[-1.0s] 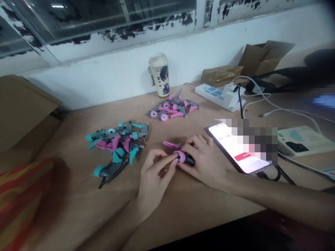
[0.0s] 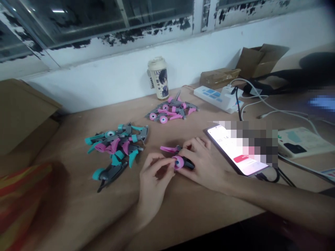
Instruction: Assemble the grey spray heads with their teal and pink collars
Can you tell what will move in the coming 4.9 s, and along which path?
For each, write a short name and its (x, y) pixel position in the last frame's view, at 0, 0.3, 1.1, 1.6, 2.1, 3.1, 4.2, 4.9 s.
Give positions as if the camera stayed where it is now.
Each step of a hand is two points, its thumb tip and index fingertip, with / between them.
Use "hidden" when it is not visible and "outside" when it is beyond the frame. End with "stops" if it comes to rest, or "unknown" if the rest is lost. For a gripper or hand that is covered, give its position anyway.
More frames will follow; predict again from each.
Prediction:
grey spray head with pink collar: (181, 160) (181, 161) (181, 162) (182, 157) (181, 159) (181, 159) (177, 151) (171, 158)
left hand: (172, 166)/(176, 162) (172, 167)/(176, 165) (172, 167)/(176, 167) (173, 169)/(178, 158) (170, 164)/(177, 161) (176, 168)/(177, 163) (156, 155)/(147, 145) (166, 162)/(170, 152)
right hand: (178, 164)/(180, 160) (179, 165)/(181, 162) (179, 166)/(180, 162) (181, 161)/(182, 158) (177, 164)/(179, 160) (178, 166)/(179, 161) (176, 161)/(172, 147) (181, 158)/(172, 151)

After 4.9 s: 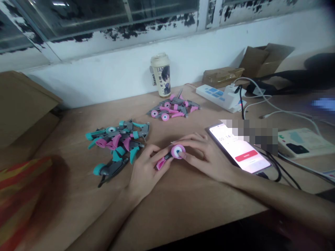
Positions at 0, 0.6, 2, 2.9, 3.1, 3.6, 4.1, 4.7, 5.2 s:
grey spray head with pink collar: (172, 155) (172, 157) (177, 161) (178, 166) (177, 165) (170, 159) stops
white round gasket: (178, 151) hidden hidden hidden hidden (175, 156) stops
left hand: (167, 159)/(172, 149) (165, 160)/(175, 150) (171, 165)/(179, 157) (179, 167)/(184, 160) (178, 167)/(183, 159) (176, 162)/(174, 155) stops
right hand: (182, 154)/(173, 147) (180, 161)/(174, 150) (185, 163)/(174, 143) (181, 163)/(174, 154) (181, 163)/(175, 153) (183, 157)/(180, 158) (184, 156)/(178, 159) (184, 155)/(178, 158) (181, 160)/(177, 152)

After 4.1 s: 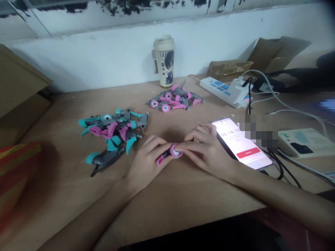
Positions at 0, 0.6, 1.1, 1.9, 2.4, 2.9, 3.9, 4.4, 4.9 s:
grey spray head with pink collar: (170, 153) (170, 152) (170, 153) (181, 161) (181, 161) (170, 154) (182, 161) stops
left hand: (175, 156)/(177, 150) (174, 155)/(176, 149) (174, 156)/(176, 148) (177, 161)/(180, 157) (178, 163)/(180, 159) (172, 158)/(166, 150) (173, 165)/(174, 157) (170, 166)/(175, 160) (167, 168)/(177, 161)
right hand: (184, 149)/(177, 152) (184, 149)/(177, 151) (180, 153)/(177, 144) (184, 167)/(173, 154) (184, 167)/(171, 154) (177, 163)/(170, 146) (176, 167)/(181, 157) (175, 169)/(183, 158) (174, 172)/(183, 160)

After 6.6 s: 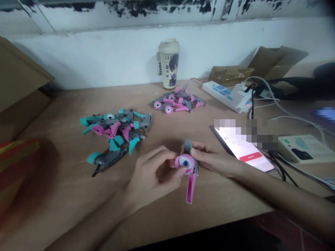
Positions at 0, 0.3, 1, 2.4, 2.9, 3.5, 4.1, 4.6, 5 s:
grey spray head with pink collar: (189, 167) (195, 164) (200, 174) (195, 160) (191, 162) (190, 156) (186, 162) stops
white round gasket: (185, 163) (190, 158) hidden hidden hidden (168, 139) (181, 159) (183, 160) hidden
left hand: (181, 168)/(179, 166) (183, 168)/(181, 167) (182, 178)/(193, 172) (176, 162)/(190, 154) (171, 156)/(177, 156) (163, 140)/(165, 146) (179, 158)/(174, 165) (179, 161)/(180, 160) (180, 162)/(180, 160)
right hand: (190, 151)/(184, 160) (190, 145)/(186, 158) (183, 160)/(175, 155) (187, 145)/(182, 142) (189, 145)/(183, 154) (190, 141)/(184, 150) (181, 176)/(178, 154) stops

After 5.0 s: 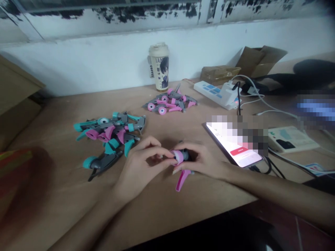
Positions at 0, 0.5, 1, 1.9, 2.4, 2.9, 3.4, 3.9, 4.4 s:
grey spray head with pink collar: (183, 160) (183, 160) (183, 159) (182, 166) (181, 159) (118, 119) (118, 122) stops
grey spray head with pink collar: (167, 107) (167, 107) (167, 107) (167, 107) (167, 107) (167, 107) (167, 107) (159, 108) (174, 147)
left hand: (174, 160)/(173, 158) (174, 159)/(171, 158) (173, 159)/(175, 159) (176, 170)/(181, 170) (177, 164)/(170, 152) (114, 109)/(116, 125) (145, 110)/(142, 108) (157, 107)/(159, 107) (168, 147)/(171, 148)
right hand: (176, 174)/(172, 155) (175, 173)/(173, 158) (174, 172)/(174, 158) (178, 179)/(174, 161) (172, 167)/(172, 153) (172, 163)/(173, 138) (173, 158)/(174, 151) (175, 155)/(175, 152) (171, 158)/(169, 143)

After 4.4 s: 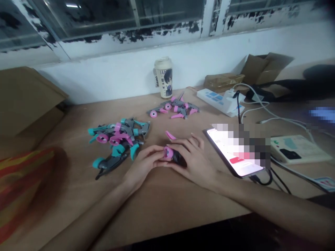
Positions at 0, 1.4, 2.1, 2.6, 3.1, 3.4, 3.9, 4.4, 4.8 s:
grey spray head with pink collar: (173, 151) (173, 157) (173, 157) (175, 159) (175, 155) (177, 153) (172, 156) (172, 157) (175, 155)
left hand: (167, 152)/(170, 152) (173, 163)/(174, 161) (173, 163)/(173, 160) (171, 167)/(174, 161) (174, 161)/(173, 152) (171, 160)/(170, 158) (167, 162)/(173, 157) (172, 163)/(171, 158) (171, 158)/(173, 154)
right hand: (169, 162)/(168, 148) (173, 165)/(168, 157) (172, 164)/(169, 158) (172, 166)/(172, 160) (172, 163)/(175, 157) (174, 160)/(176, 155) (171, 164)/(172, 160) (168, 170)/(170, 161) (174, 164)/(171, 155)

